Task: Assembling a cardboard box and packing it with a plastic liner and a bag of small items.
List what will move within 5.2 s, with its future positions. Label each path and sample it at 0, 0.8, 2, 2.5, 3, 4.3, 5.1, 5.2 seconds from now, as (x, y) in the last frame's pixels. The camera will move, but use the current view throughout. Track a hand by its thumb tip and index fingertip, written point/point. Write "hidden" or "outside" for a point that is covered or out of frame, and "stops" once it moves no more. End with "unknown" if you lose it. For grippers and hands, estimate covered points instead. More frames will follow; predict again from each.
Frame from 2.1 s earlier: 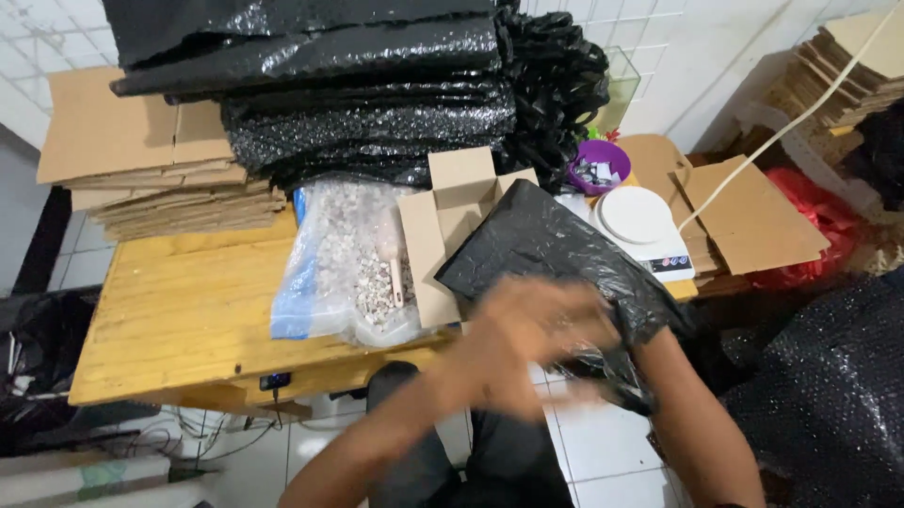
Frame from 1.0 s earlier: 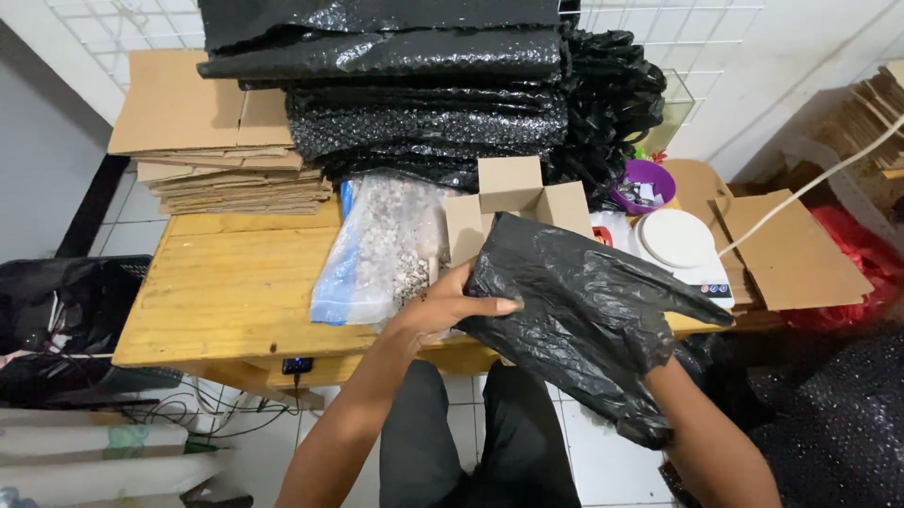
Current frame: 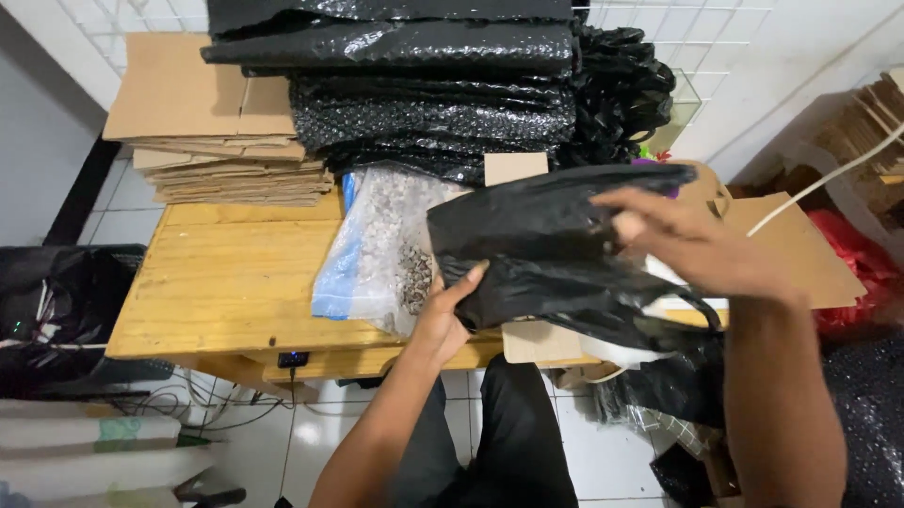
black plastic bag: (544, 254) (522, 216) (505, 187) (520, 213) (514, 296) (514, 242) (494, 252) (495, 252)
left hand: (479, 272)/(482, 246) (458, 266)/(473, 242) (465, 237)/(463, 220) (547, 251)/(553, 221) (544, 221)/(557, 249) (514, 271)/(512, 264) (487, 230)/(482, 233) (483, 229)/(479, 232)
right hand: (622, 241)/(599, 243) (662, 214)/(649, 200) (488, 269)/(490, 236) (503, 278)/(487, 265) (544, 307)/(523, 270) (528, 251)/(511, 247) (507, 302)/(503, 291) (508, 307)/(502, 294)

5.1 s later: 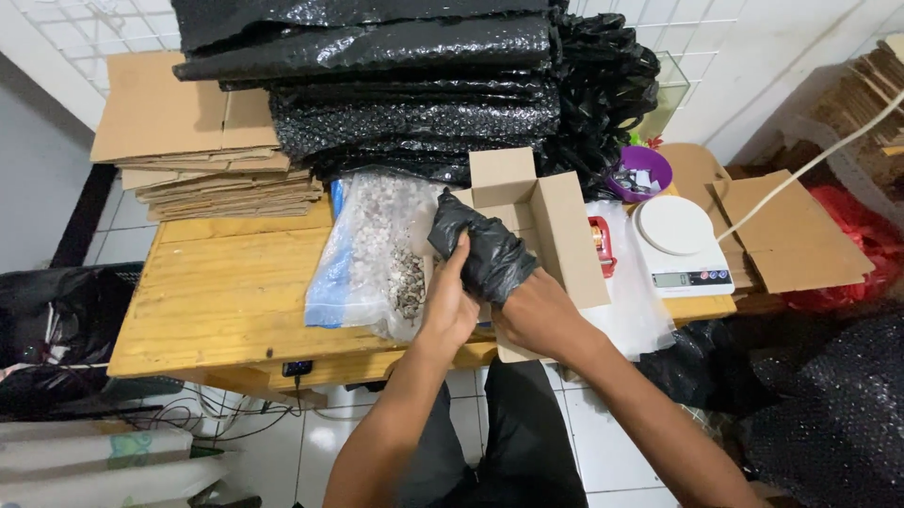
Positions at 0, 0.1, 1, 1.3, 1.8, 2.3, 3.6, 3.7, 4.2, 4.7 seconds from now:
black plastic bag: (483, 250) (484, 250) (507, 244) (504, 237) (506, 246) (515, 254) (530, 254) (529, 254) (531, 248) (515, 263)
small packet: hidden hidden hidden hidden hidden hidden hidden hidden (650, 157) (515, 236)
left hand: (472, 228)/(471, 230) (469, 228)/(468, 230) (520, 232)/(503, 221) (500, 264)/(494, 232) (496, 290)/(501, 261) (497, 280)/(505, 252) (510, 293)/(524, 244) (511, 293)/(525, 243) (526, 277)/(538, 227) (507, 242)/(502, 220)
right hand: (499, 299)/(494, 288) (500, 304)/(494, 291) (514, 235)/(508, 220) (514, 242)/(521, 230) (511, 262)/(523, 241) (528, 301)/(521, 252) (630, 186)/(629, 180) (634, 184)/(628, 177) (654, 162)/(649, 153) (528, 237)/(506, 211)

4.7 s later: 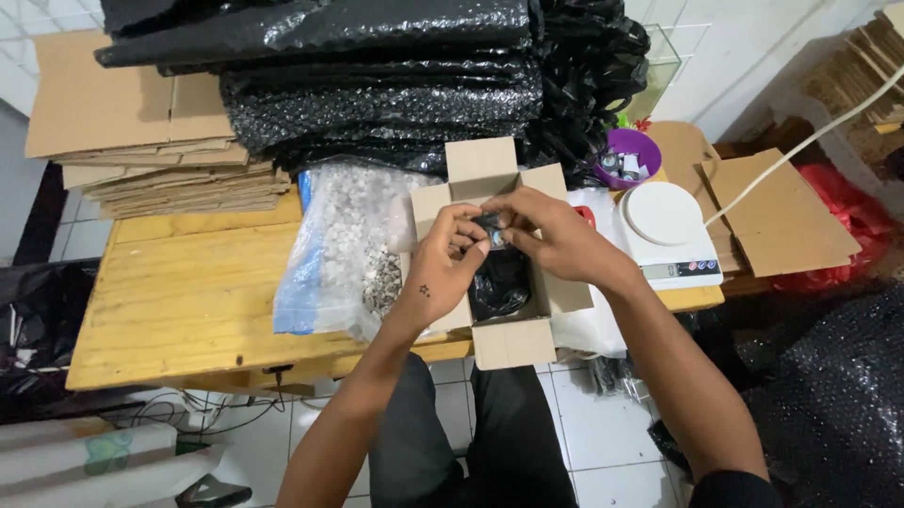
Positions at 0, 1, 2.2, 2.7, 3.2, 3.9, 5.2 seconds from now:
small packet: (496, 236) hidden (488, 268) (488, 268) (488, 268) hidden hidden
left hand: (487, 242)/(481, 217) (447, 265)/(449, 258) (450, 264)/(442, 231) (448, 258)/(414, 209) (463, 253)/(438, 213) (506, 219)/(492, 204) (489, 187)/(505, 181)
right hand: (509, 235)/(486, 208) (497, 260)/(485, 256) (497, 224)/(499, 215) (511, 175)/(520, 118) (522, 220)/(511, 204) (551, 227)/(571, 193) (507, 267)/(502, 226)

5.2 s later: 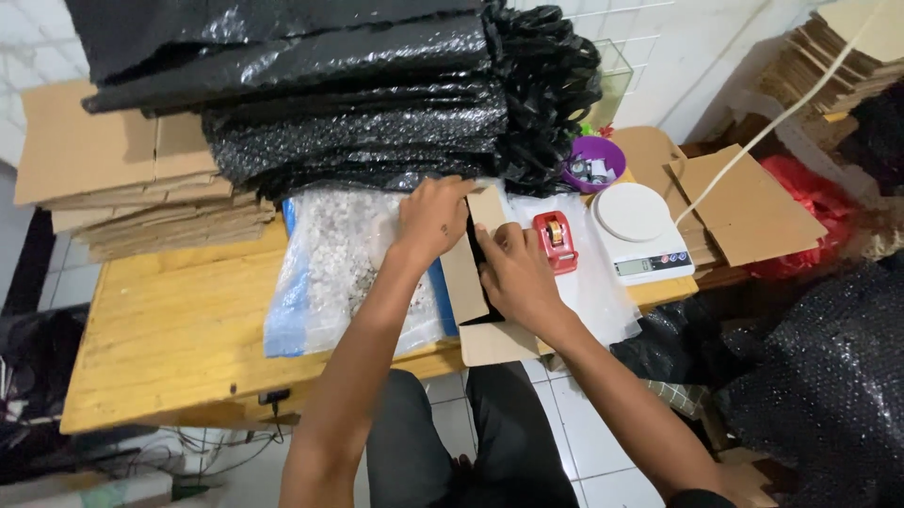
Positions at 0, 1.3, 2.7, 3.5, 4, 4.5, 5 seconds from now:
small cardboard box: (487, 265) (488, 264) (482, 252) (480, 255) stops
left hand: (462, 195)/(477, 189) (473, 220)/(470, 187) (493, 317)/(481, 319) (482, 302)/(484, 300) (486, 300)/(490, 273) (512, 326)/(495, 290) (512, 321)/(490, 291)
right hand: (486, 270)/(478, 232) (494, 292)/(497, 256) (512, 286)/(501, 253) (529, 287)/(513, 253) (497, 290)/(493, 256) (501, 247)/(494, 227) (456, 191)/(459, 183)

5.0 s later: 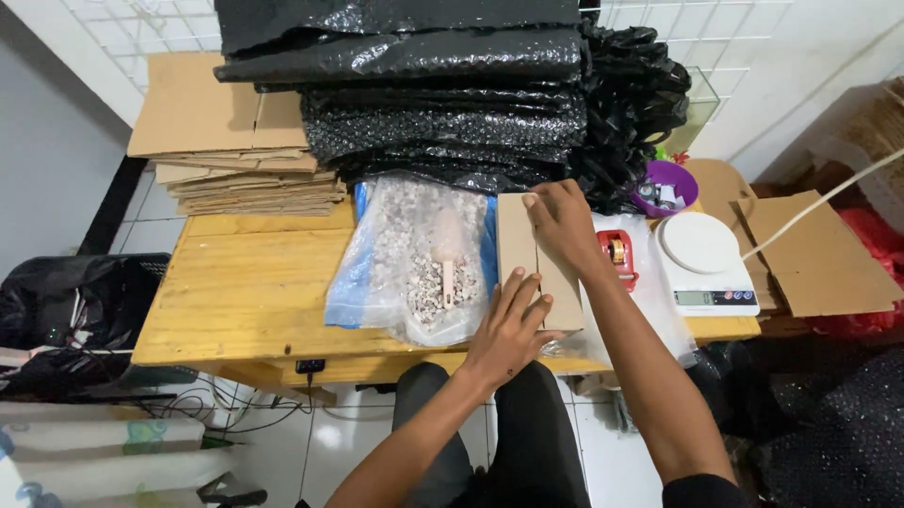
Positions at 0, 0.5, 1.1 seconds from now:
left hand: (567, 333)/(550, 300) (568, 333)/(550, 298) (544, 311)/(538, 262)
right hand: (527, 198)/(530, 192) (529, 196)/(536, 196) (499, 98)/(500, 90)

